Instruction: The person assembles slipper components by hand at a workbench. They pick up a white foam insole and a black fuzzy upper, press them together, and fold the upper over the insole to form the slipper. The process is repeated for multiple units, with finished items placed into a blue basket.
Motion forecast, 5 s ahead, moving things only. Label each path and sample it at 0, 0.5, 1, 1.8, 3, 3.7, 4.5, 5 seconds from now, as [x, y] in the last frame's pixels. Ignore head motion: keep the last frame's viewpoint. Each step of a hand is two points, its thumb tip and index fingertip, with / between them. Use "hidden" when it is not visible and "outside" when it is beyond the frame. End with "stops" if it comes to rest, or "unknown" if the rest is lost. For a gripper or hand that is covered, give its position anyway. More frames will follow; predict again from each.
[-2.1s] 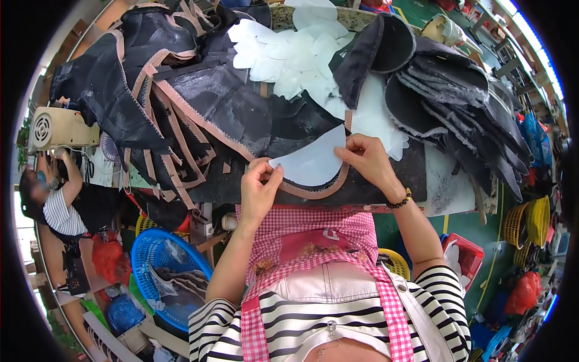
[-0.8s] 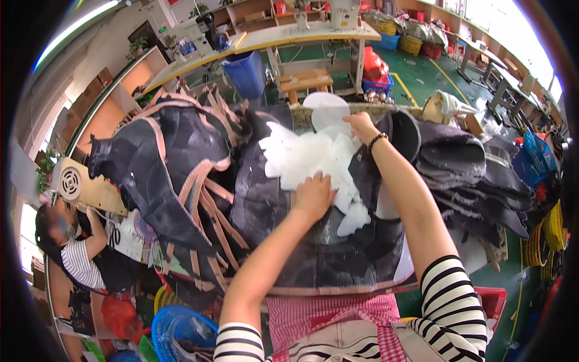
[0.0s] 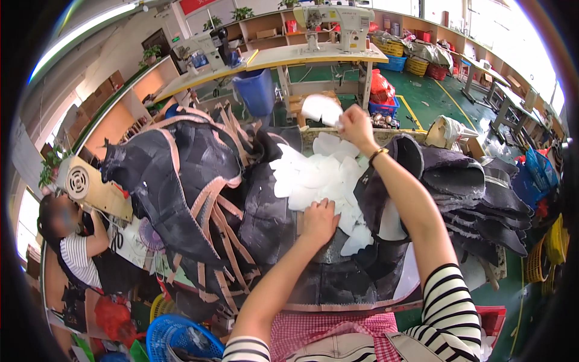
black leather upper with tan trim: [339, 281] [339, 281] [339, 281] [339, 281] [339, 281] [339, 281] [339, 281] [320, 296]
white crescent-shaped insert: [409, 276] [409, 276] [409, 276] [409, 276] [409, 276] [409, 276] [409, 276] [396, 286]
white notched insert: [321, 110] [313, 279] [318, 291] [321, 288] [322, 289] [323, 289] [322, 290] [304, 291]
left hand: [337, 216]/[330, 204] [292, 263]/[291, 280] [310, 283]/[304, 288] [312, 298]/[313, 294] [312, 296]/[315, 295] [301, 306]/[309, 298] [279, 311]/[284, 302] [280, 296]/[287, 282]
right hand: [338, 122]/[341, 121] [344, 285]/[333, 266] [333, 302]/[330, 288] [328, 295]/[326, 290] [328, 295]/[322, 287] [328, 294]/[324, 285] [329, 296]/[326, 288] [324, 304]/[321, 295]

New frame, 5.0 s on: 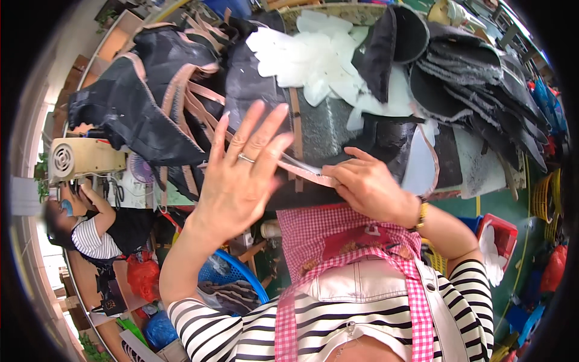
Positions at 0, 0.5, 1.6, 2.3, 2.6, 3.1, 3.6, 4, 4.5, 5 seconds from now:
black leather upper with tan trim: [330, 176] [378, 248] [344, 151] [389, 254] [303, 293] [326, 211] [342, 167] [342, 166] [363, 176] [394, 238]
black and gray fuzzy lining: [389, 47] [389, 47] [389, 47] [397, 41] [310, 156] [369, 132] [369, 132] [371, 116] [363, 102] [406, 207]
left hand: [280, 181]/[284, 159] [348, 252]/[358, 211] [321, 173]/[333, 163] [359, 244]/[340, 225] [346, 260]/[323, 251] [356, 174]/[321, 171] [346, 155]/[317, 151] [346, 154]/[322, 148] [333, 178]/[333, 142] [351, 236]/[325, 209]
right hand: [336, 189]/[331, 177] [379, 217]/[350, 199] [378, 171]/[364, 139] [364, 40]/[366, 19] [381, 172]/[347, 161] [417, 183]/[419, 195] [404, 168]/[413, 177] [398, 178]/[391, 153] [396, 170]/[383, 158] [425, 217]/[406, 204]

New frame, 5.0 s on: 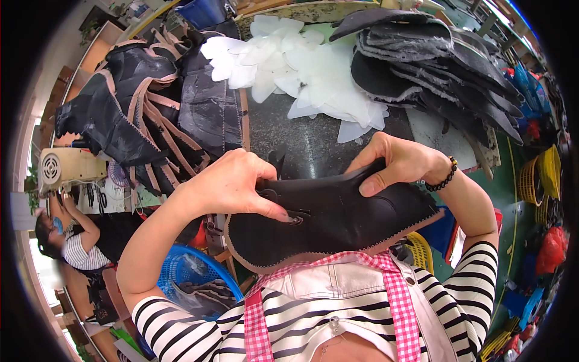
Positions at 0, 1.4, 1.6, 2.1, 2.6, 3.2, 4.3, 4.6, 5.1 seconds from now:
black leather upper with tan trim: [321, 217] [289, 219] [284, 222] [270, 233] [278, 251] [282, 265] [275, 286] [284, 283] [262, 190]
black and gray fuzzy lining: [285, 172] [236, 200] [244, 200] [153, 231] [138, 267] [135, 296] [118, 357] [140, 354] [180, 137]
left hand: [283, 218]/[261, 194] [284, 191]/[264, 183] [283, 189]/[272, 167] [242, 188]/[228, 181] [248, 213]/[227, 202] [266, 228]/[252, 211] [247, 258]/[232, 231] [257, 266]/[232, 242] [201, 129]/[186, 130]
right hand: [362, 197]/[343, 186] [312, 179]/[306, 168] [304, 186]/[297, 164] [329, 213]/[336, 171] [307, 232]/[321, 194] [278, 231]/[313, 203] [269, 237]/[299, 227] [255, 253]/[299, 228] [311, 138]/[340, 117]

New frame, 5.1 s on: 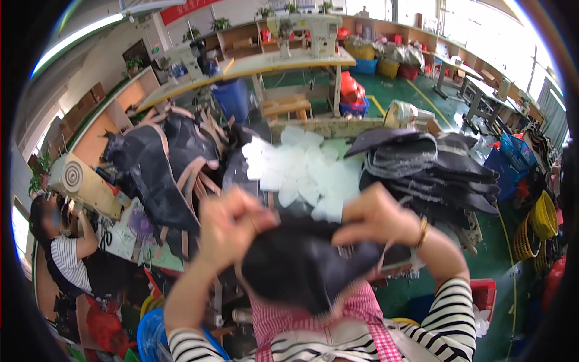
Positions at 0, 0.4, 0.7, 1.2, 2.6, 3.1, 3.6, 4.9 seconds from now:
black leather upper with tan trim: [306, 267] [314, 232] [309, 232] [305, 233] [300, 244] [295, 241] [295, 242] [302, 255]
black and gray fuzzy lining: [303, 224] [313, 217] [314, 223] [310, 228] [303, 238] [300, 238] [296, 242] [309, 263]
left hand: [272, 219]/[259, 217] [309, 270]/[310, 260] [315, 279]/[312, 268] [260, 271]/[266, 261] [261, 287]/[261, 280] [267, 272]/[257, 276] [275, 283]/[274, 269] [280, 267]/[269, 253]
right hand: [340, 236]/[358, 224] [346, 232]/[334, 225] [324, 267]/[312, 249] [324, 262]/[312, 256] [326, 272]/[310, 266] [328, 277]/[307, 266] [297, 240]/[289, 226] [289, 260]/[293, 253]

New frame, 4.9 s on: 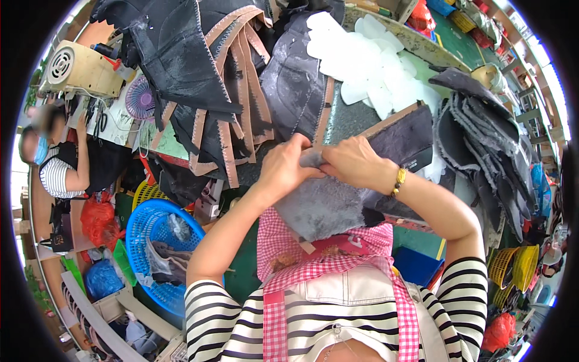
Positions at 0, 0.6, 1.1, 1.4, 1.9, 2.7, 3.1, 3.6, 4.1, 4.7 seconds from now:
black leather upper with tan trim: [348, 172] [350, 186] [350, 178] [348, 199] [347, 198] [347, 200] [349, 202] [348, 193] [347, 189] [347, 129]
black and gray fuzzy lining: [353, 186] [355, 194] [354, 201] [356, 207] [354, 205] [350, 211] [348, 212] [346, 205] [347, 203] [369, 126]
left hand: [318, 180]/[307, 156] [309, 201]/[313, 191] [321, 200]/[317, 190] [316, 214]/[318, 195] [305, 219]/[319, 207] [330, 202]/[324, 196] [351, 194]/[337, 189] [338, 186]/[324, 184] [335, 191]/[329, 188] [353, 121]/[348, 100]
right hand: [330, 173]/[337, 165] [338, 177]/[345, 163] [363, 194]/[352, 178] [363, 185]/[355, 165] [356, 183]/[348, 163] [358, 190]/[361, 171] [360, 189]/[363, 170] [396, 173]/[397, 164] [390, 185]/[399, 155] [486, 75]/[482, 48]

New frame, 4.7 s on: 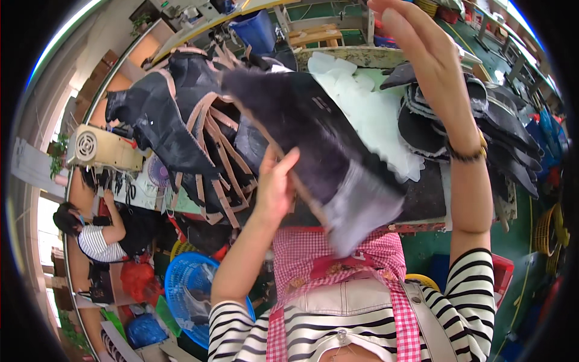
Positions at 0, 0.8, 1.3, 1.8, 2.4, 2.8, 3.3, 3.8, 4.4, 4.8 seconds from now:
black leather upper with tan trim: [303, 163] [364, 223] [362, 221] [331, 175] [349, 173] [350, 147] [362, 156] [388, 186] [315, 142] [307, 147]
black and gray fuzzy lining: [321, 154] hidden hidden [337, 98] [337, 95] [316, 79] [362, 95] [349, 114] [338, 142] [326, 146]
left hand: [303, 155]/[299, 139] [335, 222]/[328, 212] [317, 223]/[321, 206] [292, 137]/[299, 133] [325, 159]/[336, 144] [295, 143]/[325, 128] [290, 165]/[334, 156] [339, 180]/[351, 140] [330, 129]/[331, 116] [325, 129]/[324, 106]
right hand: [360, 63]/[361, 38] [388, 197]/[380, 185] [350, 140]/[345, 142] [339, 206]/[340, 185] [355, 182]/[351, 149] [396, 165]/[364, 132] [382, 181]/[369, 143] [422, 154]/[407, 122] [357, 103]/[359, 59] [367, 121]/[367, 104]

